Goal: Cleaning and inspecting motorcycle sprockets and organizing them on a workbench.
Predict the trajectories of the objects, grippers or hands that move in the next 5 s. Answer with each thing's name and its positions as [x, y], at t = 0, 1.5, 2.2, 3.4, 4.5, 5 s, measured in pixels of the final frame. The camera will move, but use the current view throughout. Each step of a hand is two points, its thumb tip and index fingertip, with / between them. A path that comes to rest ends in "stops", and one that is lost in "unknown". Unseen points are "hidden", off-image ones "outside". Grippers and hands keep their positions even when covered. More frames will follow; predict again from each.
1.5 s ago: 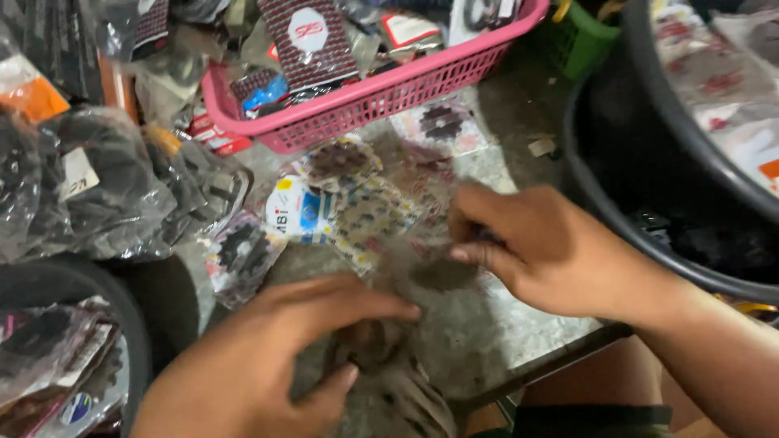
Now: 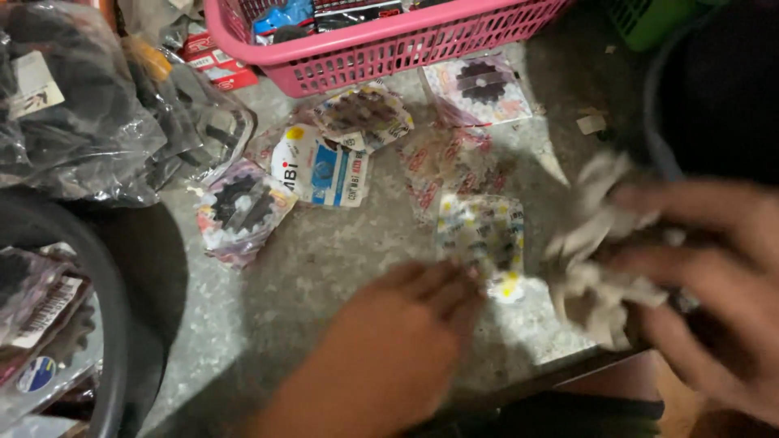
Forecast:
dirty beige rag: [602, 262] [509, 299] [609, 343] [636, 354] [619, 341] [616, 342]
yellow-dotted MBI sprocket packet: [482, 243] [495, 246] [511, 295] [485, 275] [496, 275] [520, 289]
left hand: [451, 348]/[472, 298] [490, 383]/[496, 347] [489, 279]/[476, 238] [507, 353]/[524, 320] [490, 312]/[499, 294] [497, 303]/[503, 257]
right hand: [637, 305]/[612, 264] [524, 312]/[512, 287] [644, 355]/[625, 321] [671, 356]/[650, 315] [648, 346]/[629, 309] [648, 344]/[629, 309]

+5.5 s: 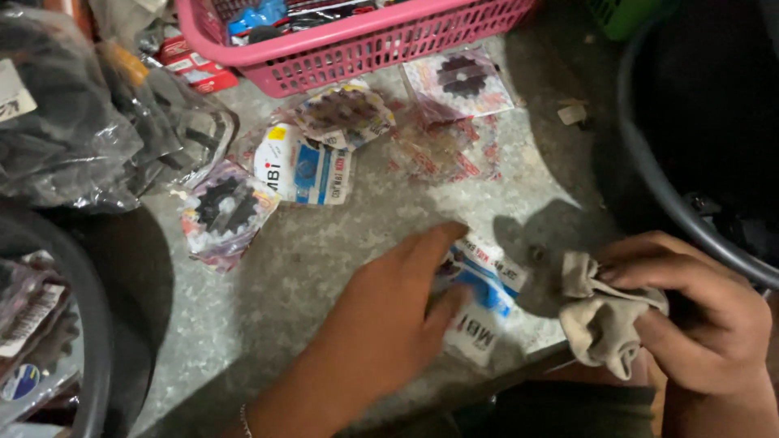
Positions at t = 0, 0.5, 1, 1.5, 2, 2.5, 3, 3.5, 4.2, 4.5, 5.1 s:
dirty beige rag: [602, 316] [474, 332] [479, 332] [547, 326] [566, 193] [566, 193] [532, 228] [553, 283] [450, 205] [447, 252] [437, 266]
yellow-dotted MBI sprocket packet: [480, 296] [473, 254] [464, 250] [476, 267] [453, 299] outside stops
clear red-printed plastic packet: [444, 146] [444, 146] [444, 146] [444, 146] [444, 146] [444, 146] [448, 145] [449, 263] [457, 283] [438, 272] [453, 256]
left hand: [457, 289]/[464, 235] [433, 363]/[430, 341] [439, 362]/[441, 325] [469, 308]/[452, 222] [421, 336]/[465, 275] [363, 228]/[376, 207] [424, 244]/[416, 175] [450, 353]/[446, 344] [455, 381]/[456, 352] [456, 376]/[454, 355] [463, 377]/[457, 367]
right hand: [633, 314]/[617, 280] [498, 345]/[482, 304] [502, 292]/[476, 272] [582, 348]/[539, 309] [494, 330]/[456, 260] outside/[670, 82] [523, 287]/[511, 226] [585, 321]/[557, 278] [474, 245]/[451, 210] [473, 261]/[463, 234] [464, 282]/[449, 260]

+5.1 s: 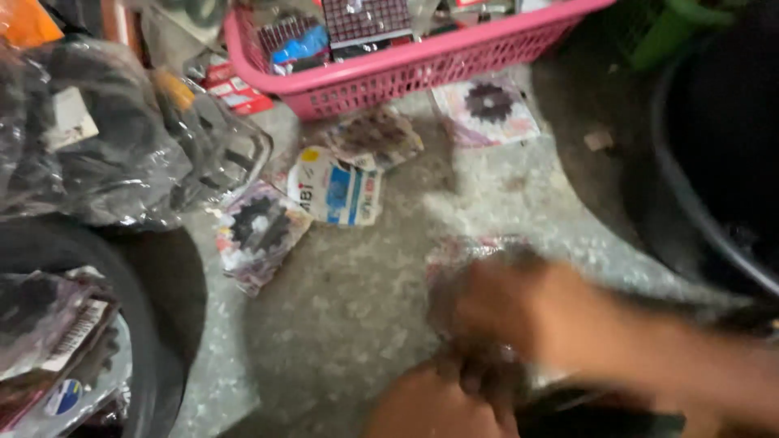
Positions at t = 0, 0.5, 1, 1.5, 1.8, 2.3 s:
dirty beige rag: [469, 292] [536, 176] [583, 189] [583, 189] [583, 189] [535, 194]
clear red-printed plastic packet: [475, 274] [475, 292] [490, 295] [485, 319] outside hidden
left hand: [492, 400]/[485, 389] [488, 397]/[477, 374] [500, 413]/[500, 380] [335, 223]/[351, 191] [356, 229]/[371, 208] [371, 240]/[387, 208]
right hand: [491, 303]/[474, 281] [558, 227]/[547, 193] [501, 265]/[488, 222] [583, 270]/[547, 269] [723, 208]/[726, 168] [548, 273]/[533, 220]

